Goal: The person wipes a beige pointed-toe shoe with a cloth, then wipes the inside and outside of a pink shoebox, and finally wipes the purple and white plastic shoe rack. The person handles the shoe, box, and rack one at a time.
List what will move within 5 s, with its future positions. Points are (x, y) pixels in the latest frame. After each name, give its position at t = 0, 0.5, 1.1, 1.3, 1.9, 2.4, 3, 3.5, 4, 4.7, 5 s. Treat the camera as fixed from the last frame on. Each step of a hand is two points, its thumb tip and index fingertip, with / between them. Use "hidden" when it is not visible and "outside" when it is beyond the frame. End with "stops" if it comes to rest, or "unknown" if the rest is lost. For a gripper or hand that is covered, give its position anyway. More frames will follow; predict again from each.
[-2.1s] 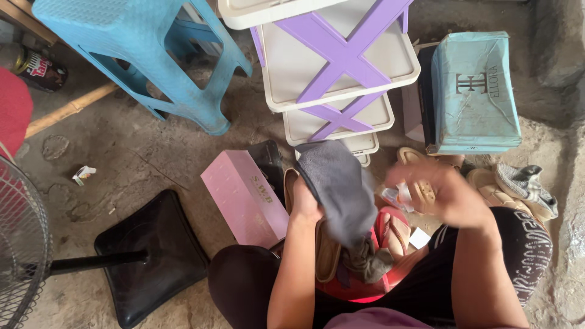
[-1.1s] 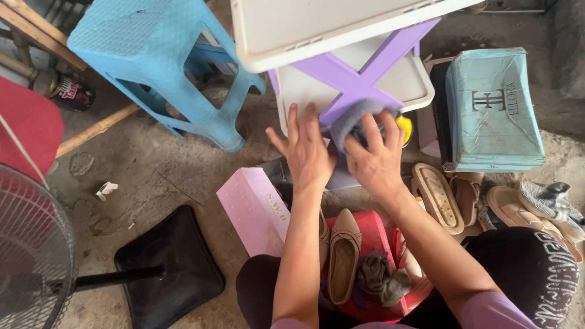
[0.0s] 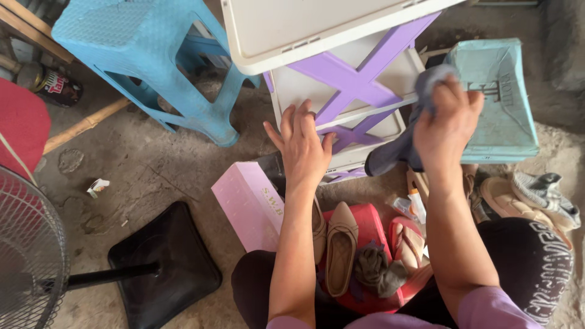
gray and yellow cloth: (416, 123) (408, 128) (353, 140) (361, 132) (348, 140) (352, 150) (362, 160) (383, 155) (374, 127) (367, 129) (355, 133)
left hand: (330, 137)/(313, 115) (329, 140)/(313, 120) (322, 141)/(311, 121) (320, 141)/(311, 123) (316, 143)/(309, 125) (319, 142)/(311, 127) (320, 142)/(312, 126) (318, 138)/(308, 126) (320, 141)/(313, 123) (305, 146)/(283, 124) (307, 148)/(289, 129)
right hand: (428, 115)/(426, 103) (427, 102)/(417, 93) (359, 149)/(352, 133) (357, 146)/(351, 132) (351, 157)/(344, 144) (365, 152)/(360, 141) (380, 141)/(376, 131) (406, 123)/(407, 105) (364, 146)/(353, 131) (353, 144)/(350, 118) (344, 153)/(336, 135)

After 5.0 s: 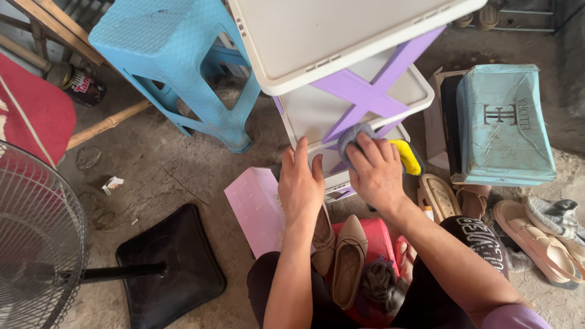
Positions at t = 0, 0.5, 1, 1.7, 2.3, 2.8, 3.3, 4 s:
gray and yellow cloth: (367, 144) (343, 149) (347, 136) (348, 143) (360, 170) (357, 185) (358, 174) (382, 155)
purple and white plastic shoe rack: (358, 105) (359, 104) (363, 100) (359, 105) (353, 111) (337, 108) (330, 106) (365, 88)
left hand: (319, 157)/(302, 137) (291, 146)/(300, 143) (295, 146)/(305, 137) (294, 147)/(303, 140) (290, 161)/(310, 143) (293, 149)/(303, 140) (326, 156)/(321, 147) (357, 147)/(351, 136)
right hand: (355, 164)/(348, 145) (321, 170)/(303, 155) (301, 147)/(300, 138) (318, 165)/(316, 162) (371, 165)/(361, 149) (369, 172)/(355, 162) (368, 172)/(363, 157) (382, 144)/(383, 127)

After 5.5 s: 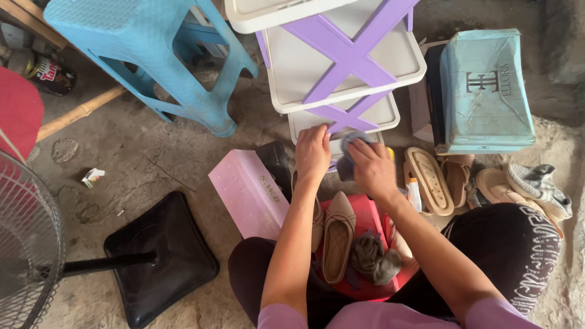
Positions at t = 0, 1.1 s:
gray and yellow cloth: (353, 151) (381, 142)
right hand: (359, 164)/(350, 147) (390, 142)/(380, 127)

